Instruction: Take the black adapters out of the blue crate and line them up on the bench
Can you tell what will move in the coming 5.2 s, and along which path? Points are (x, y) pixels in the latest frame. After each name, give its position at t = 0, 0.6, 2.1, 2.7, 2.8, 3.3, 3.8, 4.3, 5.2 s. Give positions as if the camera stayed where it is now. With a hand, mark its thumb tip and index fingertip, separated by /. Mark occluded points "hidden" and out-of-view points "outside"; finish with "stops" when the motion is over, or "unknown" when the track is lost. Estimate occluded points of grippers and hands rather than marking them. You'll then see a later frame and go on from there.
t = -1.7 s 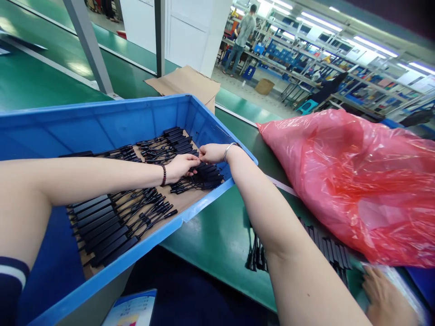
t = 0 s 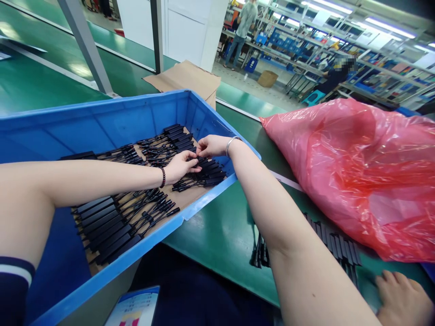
right hand: (202, 157)/(199, 157) (201, 159)/(200, 160) (197, 144)/(201, 153) unknown

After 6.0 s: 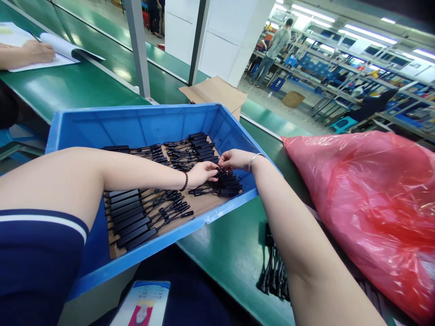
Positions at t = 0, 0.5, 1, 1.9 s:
right hand: (222, 167)/(221, 166) (221, 170)/(221, 171) (221, 170)/(221, 174) (229, 159)/(227, 161)

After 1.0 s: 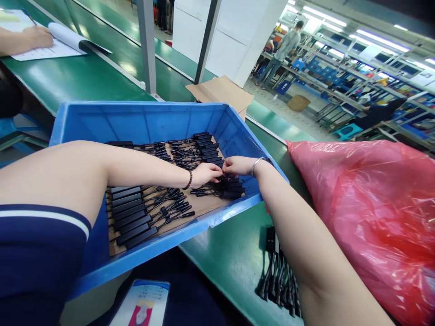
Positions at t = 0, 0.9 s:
right hand: (225, 172)/(225, 175) (233, 161)/(232, 162)

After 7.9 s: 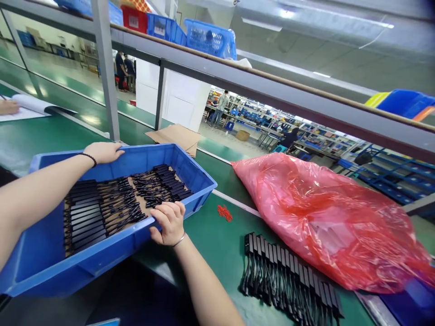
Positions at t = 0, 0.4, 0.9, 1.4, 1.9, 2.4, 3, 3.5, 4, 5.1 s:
blue plastic crate: (116, 208) (130, 202) (136, 199) stops
bunch of black adapters: (159, 172) (159, 172) (159, 172) (164, 177) (163, 176) (163, 175) (161, 176) (156, 160) (206, 145) (233, 161)
left hand: (126, 153)/(120, 152) (133, 150)/(135, 139) (177, 170)/(170, 164) (173, 174)/(170, 172) (166, 177)/(164, 163) (162, 179)/(168, 171) (160, 180)/(167, 172) (159, 163)/(161, 152) (202, 138)/(197, 115) (222, 143)/(231, 141)
right hand: (147, 230)/(148, 212) (139, 253)/(138, 234) (112, 301)/(124, 293) (112, 305)/(122, 295) (114, 303)/(121, 296) (115, 303)/(124, 295) (116, 303)/(125, 296) (114, 304)/(116, 297) (210, 241)/(204, 233) (248, 193)/(226, 191)

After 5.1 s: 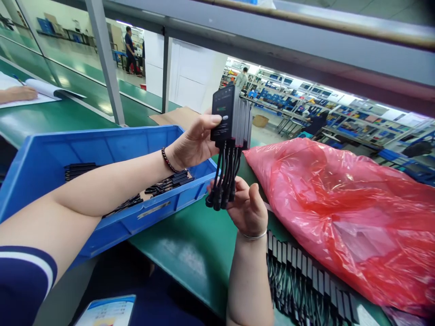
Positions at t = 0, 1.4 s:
bunch of black adapters: (230, 136) (236, 177)
left hand: (220, 113)/(236, 113) (242, 165)/(247, 153)
right hand: (255, 184)/(226, 180) (264, 207)/(285, 164)

